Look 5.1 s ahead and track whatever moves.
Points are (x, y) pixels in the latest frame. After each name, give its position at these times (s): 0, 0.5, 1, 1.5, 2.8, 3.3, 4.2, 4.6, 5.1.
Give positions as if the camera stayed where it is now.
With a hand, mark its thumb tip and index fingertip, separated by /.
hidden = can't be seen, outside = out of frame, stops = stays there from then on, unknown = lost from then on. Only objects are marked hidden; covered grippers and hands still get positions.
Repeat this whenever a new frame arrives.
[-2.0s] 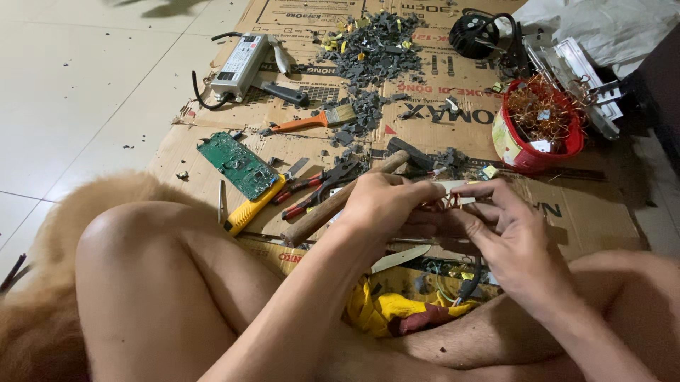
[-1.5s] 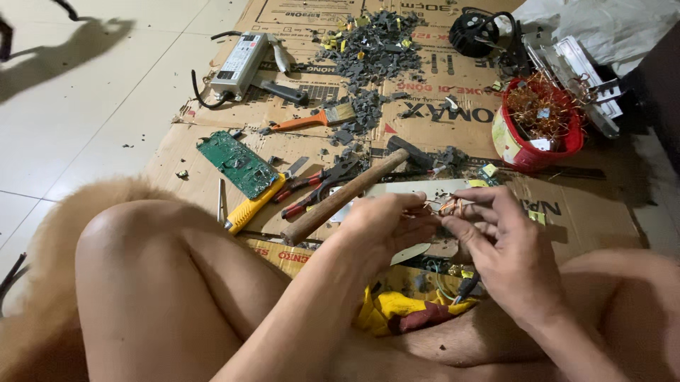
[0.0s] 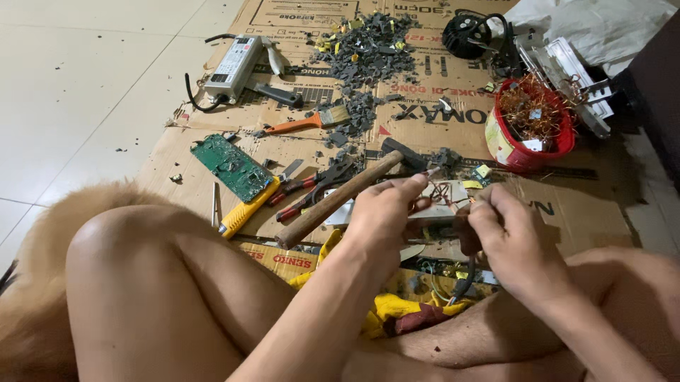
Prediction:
small copper-wound transformer coil: (475, 202) (477, 199) (452, 225) hidden (483, 225) (473, 218) (495, 218) (502, 224) hidden
thin copper wire strand: (441, 195) (437, 199) (439, 219) (431, 200) hidden hidden hidden (435, 199) (439, 199)
left hand: (424, 175)/(426, 182) (404, 187)/(412, 200) (429, 196)/(439, 205) (429, 188)/(428, 191) (469, 211)/(453, 214) (457, 203)/(447, 227) (474, 219)/(472, 247) (393, 198)/(406, 206) (418, 185)/(424, 202)
right hand: (476, 205)/(477, 223) (476, 199)/(469, 215) (459, 229)/(449, 232) (465, 207)/(456, 235) (491, 243)/(467, 198) (500, 243)/(490, 210) (505, 215)/(501, 213) (517, 223)/(497, 219) (493, 210)/(496, 183)

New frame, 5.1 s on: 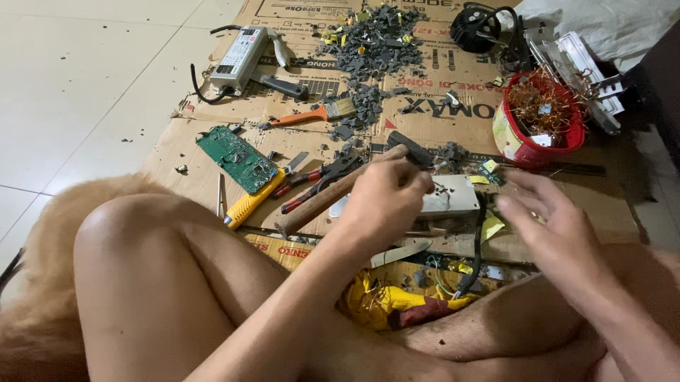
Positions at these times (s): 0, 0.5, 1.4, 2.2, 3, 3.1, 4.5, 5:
small copper-wound transformer coil: hidden hidden (474, 218) hidden (490, 225) (483, 222) (525, 218) (471, 244)
thin copper wire strand: (447, 192) (454, 190) (428, 187) hidden (439, 184) (440, 186) (452, 206) (438, 197)
left hand: (427, 176)/(432, 194) (439, 176)/(449, 195) (410, 171)/(424, 187) (418, 191)/(422, 203) (364, 213)/(368, 178) (400, 216)/(419, 146) (429, 190)/(432, 211) (405, 152)/(420, 164)
right hand: (502, 203)/(505, 177) (454, 205)/(459, 208) (452, 232)/(451, 240) (417, 269)/(435, 221) (505, 219)/(458, 203) (495, 218)/(460, 209) (531, 208)/(502, 212) (474, 232)/(481, 249)

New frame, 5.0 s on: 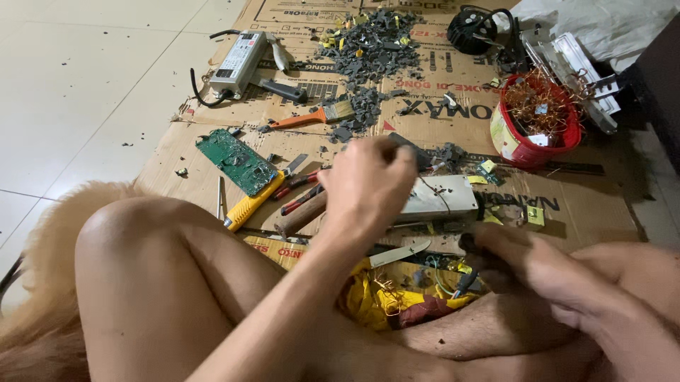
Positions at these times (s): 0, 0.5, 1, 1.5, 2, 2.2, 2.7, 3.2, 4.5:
small copper-wound transformer coil: (470, 243) (479, 250) (488, 257) (520, 254) (491, 204) (501, 208) (479, 232) (513, 221) (479, 217)
thin copper wire strand: (436, 196) (424, 201) (413, 205) (367, 176) hidden hidden hidden (433, 199) hidden
left hand: (402, 152)/(417, 163) (396, 143)/(414, 153) (336, 140)/(335, 161) (286, 130)/(295, 136) (476, 216)/(484, 164) (492, 203)/(470, 219) (441, 169)/(425, 192) (398, 185)/(392, 195) (465, 220)/(456, 231)
right hand: (472, 231)/(480, 248) (489, 218)/(492, 244) (485, 251)/(488, 269) (521, 239)/(528, 258) (504, 197)/(502, 220) (513, 197)/(498, 208) (477, 229)/(474, 235) (519, 211)/(490, 232) (476, 219)/(473, 232)

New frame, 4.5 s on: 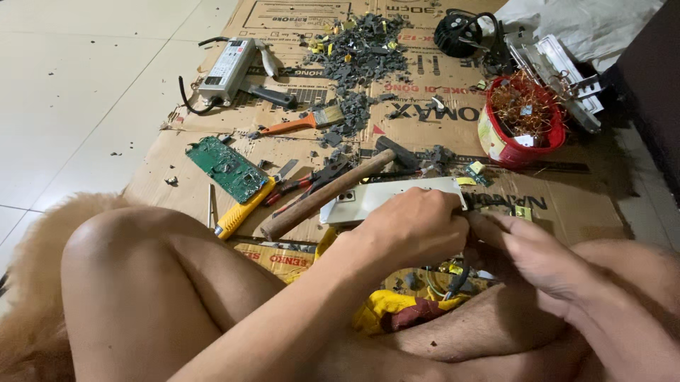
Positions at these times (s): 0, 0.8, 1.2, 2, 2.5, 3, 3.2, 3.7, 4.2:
small copper-wound transformer coil: (467, 220) (498, 220) (457, 259) (473, 246) (492, 238) (495, 217) (490, 228) (488, 228) (473, 234)
thin copper wire strand: hidden hidden (423, 204) hidden hidden (353, 246) (355, 240) (355, 237) hidden
left hand: (453, 224)/(445, 234) (446, 202)/(447, 225) (394, 154)/(409, 162) (426, 246)/(452, 240) (489, 234)/(469, 240) (452, 260)/(475, 265) (428, 275)/(434, 275) (467, 254)/(460, 270) (463, 248)/(467, 211)
right hand: (466, 221)/(463, 234) (502, 209)/(496, 227) (458, 247)/(460, 261) (483, 236)/(466, 236) (487, 218)/(468, 225) (504, 205)/(485, 213) (498, 220)/(487, 223) (495, 218)/(481, 224) (476, 224)/(471, 233)

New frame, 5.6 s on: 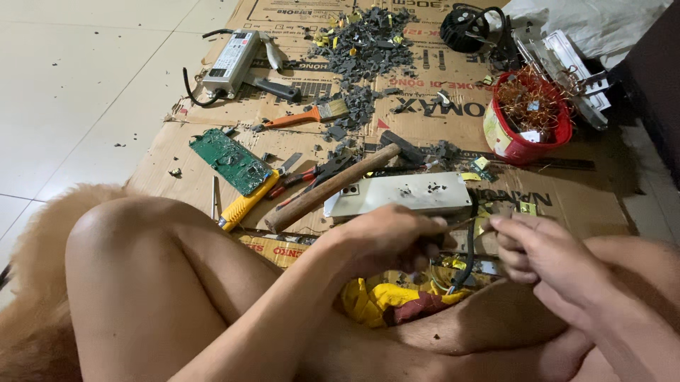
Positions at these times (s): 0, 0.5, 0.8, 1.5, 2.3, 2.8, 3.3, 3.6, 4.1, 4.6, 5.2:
small copper-wound transformer coil: (436, 236) (406, 189) (422, 204) (434, 219) (426, 215) (429, 212) (398, 180) (400, 188) (406, 194) stops
thin copper wire strand: (467, 221) (469, 208) (474, 211) (499, 263) (461, 226) (530, 297) (498, 217) (499, 259) (509, 284) (487, 239) (493, 227)
left hand: (446, 226)/(449, 249) (400, 177)/(405, 188) (416, 195)/(420, 203) (434, 205)/(431, 218) (419, 210)/(426, 215) (422, 204)/(427, 212) (394, 173)/(393, 178) (394, 186)/(395, 187) (401, 188)/(405, 194) stops
right hand: (491, 219)/(504, 234) (515, 220)/(507, 233) (507, 226)/(502, 218) (478, 213)/(467, 237) (465, 235)/(469, 227) (484, 214)/(475, 232) (518, 213)/(528, 250) (527, 215)/(518, 229) (489, 238)/(492, 236) (492, 232)/(492, 264) (501, 228)/(494, 254)

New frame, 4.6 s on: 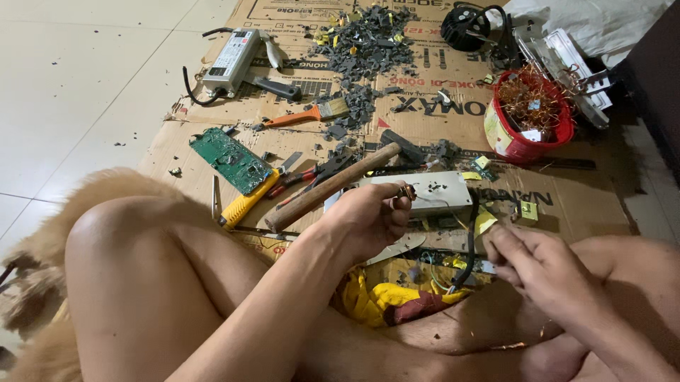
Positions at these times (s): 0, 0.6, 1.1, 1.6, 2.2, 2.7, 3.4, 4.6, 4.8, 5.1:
small copper-wound transformer coil: (408, 192) (410, 196) (453, 228) (421, 197) (436, 214) (446, 221) (403, 195) (433, 211) (430, 211) (435, 214)
thin copper wire strand: (489, 239) (494, 227) (449, 325) (467, 310) (498, 208) (469, 243) (423, 298) (524, 309) (528, 315) (543, 313)
left hand: (399, 189)/(402, 194) (403, 192)/(405, 197) (452, 219)/(451, 230) (413, 196)/(418, 201) (434, 202)/(433, 208) (441, 209)/(441, 218) (394, 191)/(398, 194) (432, 204)/(433, 209) (429, 204)/(437, 208) (430, 206)/(430, 211)
right hand: (494, 232)/(494, 264) (502, 228)/(495, 254) (470, 223)/(459, 236) (489, 230)/(478, 245) (518, 197)/(507, 213) (473, 227)/(465, 210) (472, 238)/(474, 258) (505, 197)/(497, 225) (496, 206)/(483, 222) (489, 219)/(494, 245)

